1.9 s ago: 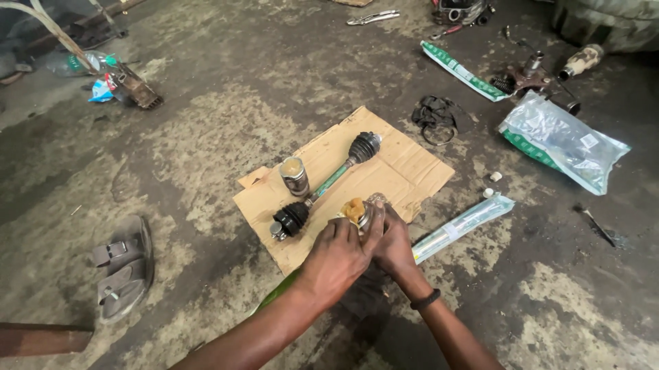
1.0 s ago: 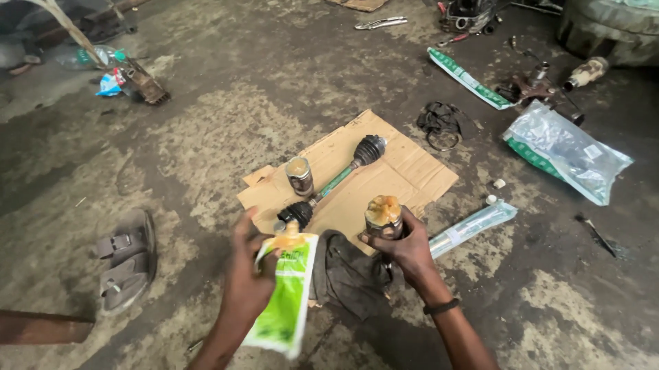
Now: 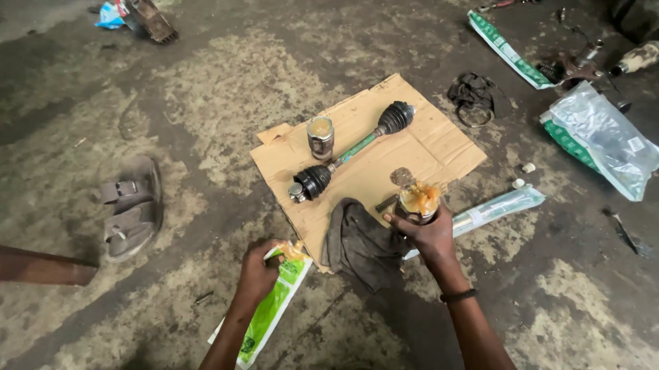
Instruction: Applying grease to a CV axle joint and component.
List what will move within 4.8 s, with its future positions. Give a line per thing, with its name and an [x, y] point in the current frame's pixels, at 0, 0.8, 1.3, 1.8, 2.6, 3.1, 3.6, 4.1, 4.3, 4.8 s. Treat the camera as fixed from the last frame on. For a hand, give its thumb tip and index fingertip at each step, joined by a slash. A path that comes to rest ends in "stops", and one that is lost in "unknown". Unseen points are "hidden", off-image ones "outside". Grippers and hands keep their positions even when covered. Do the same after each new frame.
grease-filled metal CV joint housing: [418, 205] [450, 206] [437, 204] [409, 211] [395, 206] [402, 208] [403, 212] [409, 206] [413, 203] [406, 206]
green and white grease pouch: [270, 303] [253, 291] [249, 294] [247, 301] [262, 300] [257, 294] [275, 280] stops
left hand: [279, 258]/[285, 242] [271, 265]/[280, 247] [264, 264]/[266, 240] [260, 274]/[260, 250] [254, 274]/[240, 247] [268, 260]/[259, 238] [422, 256]/[397, 195] [400, 253]/[397, 214] [394, 239]/[376, 190] [423, 242]/[403, 186]
right hand: [389, 218]/[405, 199] [419, 214]/[436, 198] [406, 213]/[421, 204] [381, 224]/[392, 213] [375, 223]/[387, 195] [379, 222]/[397, 193] [382, 220]/[405, 196] [385, 218]/[414, 197] [384, 215]/[419, 191] [384, 221]/[405, 193]

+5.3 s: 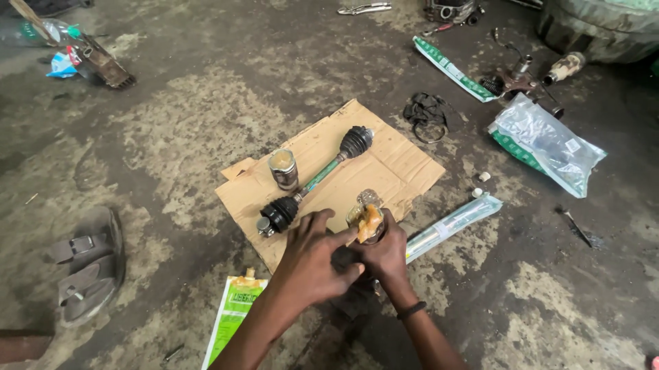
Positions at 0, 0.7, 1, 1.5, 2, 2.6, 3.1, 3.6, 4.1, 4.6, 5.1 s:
left hand: [356, 274]/[352, 233] [352, 269]/[368, 202] [359, 273]/[368, 209] [338, 275]/[324, 226] [347, 259]/[354, 204] [349, 264]/[378, 213] [360, 280]/[362, 234] [349, 277]/[352, 210] [352, 268]/[341, 218] [361, 273]/[352, 229] [360, 279]/[362, 212]
right hand: [348, 239]/[368, 216] [347, 235]/[370, 212] [349, 234]/[369, 217] [344, 231]/[373, 214] [347, 230]/[368, 224] [347, 228]/[370, 213] [351, 229]/[374, 218] [337, 228]/[367, 218] [348, 226]/[382, 213] [352, 242]/[382, 215] [350, 234]/[374, 215]

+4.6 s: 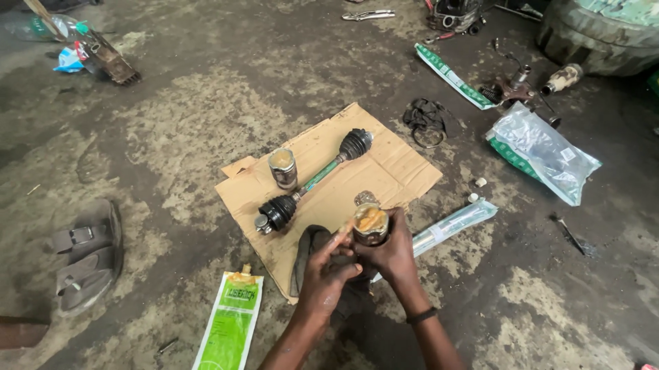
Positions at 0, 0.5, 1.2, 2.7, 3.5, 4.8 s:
left hand: [357, 272]/[350, 229] [356, 277]/[360, 212] [352, 264]/[361, 213] [352, 252]/[363, 237] [353, 260]/[346, 222] [332, 234]/[338, 199]

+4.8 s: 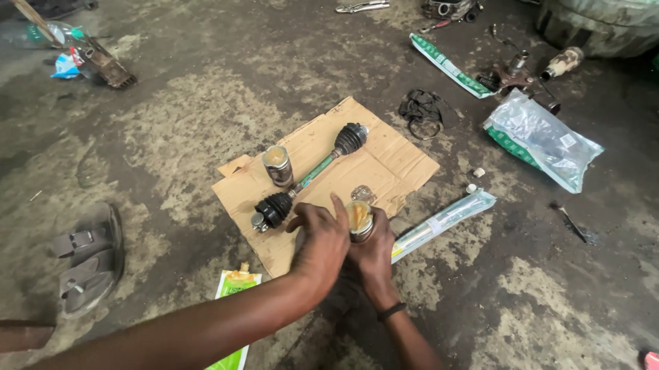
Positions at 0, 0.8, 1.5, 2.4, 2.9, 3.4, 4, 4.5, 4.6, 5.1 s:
grease-filled metal CV joint housing: [358, 221] [361, 217] [368, 221] [374, 230] [366, 218] [363, 218] [369, 221] [360, 220] [354, 220] [367, 224]
left hand: [325, 227]/[330, 192] [326, 269]/[327, 243] [353, 269]/[337, 221] [348, 265]/[336, 211] [299, 247]/[344, 213] [312, 233]/[318, 184] [339, 271]/[336, 214] [368, 274]/[348, 210] [352, 278]/[338, 214] [344, 278]/[355, 216]
right hand: [340, 232]/[365, 210] [340, 226]/[368, 209] [346, 247]/[376, 202] [347, 243]/[375, 219] [354, 234]/[374, 212] [339, 232]/[369, 201] [345, 233]/[374, 211] [359, 250]/[374, 204] [357, 248]/[369, 202] [353, 243]/[373, 214]

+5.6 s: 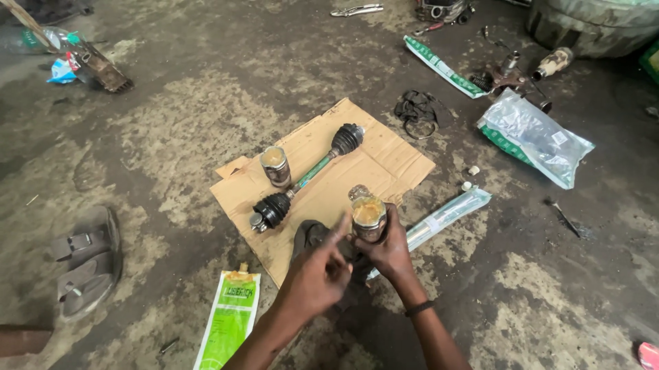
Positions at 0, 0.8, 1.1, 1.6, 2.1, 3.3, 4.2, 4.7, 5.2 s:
left hand: [349, 273]/[341, 211] [340, 274]/[360, 204] [349, 293]/[355, 217] [363, 288]/[348, 211] [358, 260]/[341, 206] [365, 269]/[366, 208] [345, 265]/[337, 209] [343, 245]/[346, 199] [337, 269]/[352, 220]
right hand: [354, 239]/[372, 210] [349, 241]/[369, 209] [348, 241]/[365, 213] [351, 237]/[373, 212] [347, 240]/[376, 207] [361, 253]/[368, 213] [362, 253]/[372, 207] [353, 246]/[366, 211] [357, 239]/[367, 203]

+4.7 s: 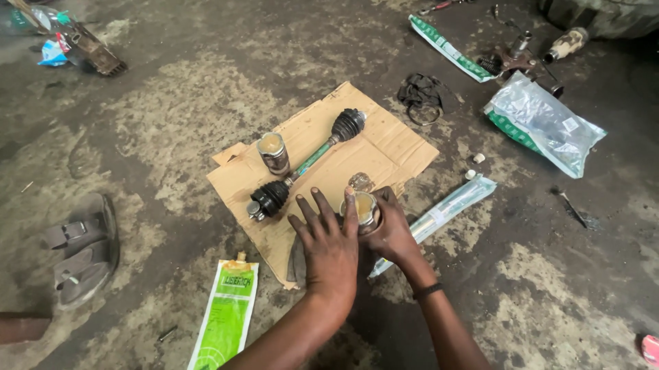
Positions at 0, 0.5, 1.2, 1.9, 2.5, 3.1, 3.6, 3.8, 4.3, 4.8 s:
grease-filled metal CV joint housing: [361, 212] [359, 211] [356, 209] [366, 210] [362, 211] [359, 211] [380, 211] [413, 202] [438, 198] [442, 166]
dark grey rag: [298, 259] [298, 259] [298, 259] [298, 259] [298, 259] [298, 259] [298, 259] [355, 247] [347, 280] hidden
left hand: [341, 239]/[345, 190] [335, 264]/[352, 212] [363, 292]/[356, 217] [366, 262]/[343, 202] [346, 239]/[342, 190] [329, 254]/[319, 218] [344, 226]/[359, 229] [343, 248]/[309, 205] [309, 310]/[298, 258] unknown
right hand: [353, 238]/[366, 201] [357, 231]/[367, 194] [355, 227]/[368, 193] [360, 234]/[377, 192] [346, 228]/[364, 198] [345, 224]/[371, 200] [363, 227]/[382, 198] [387, 220]/[398, 199] [427, 196]/[435, 185] [417, 170]/[430, 157]

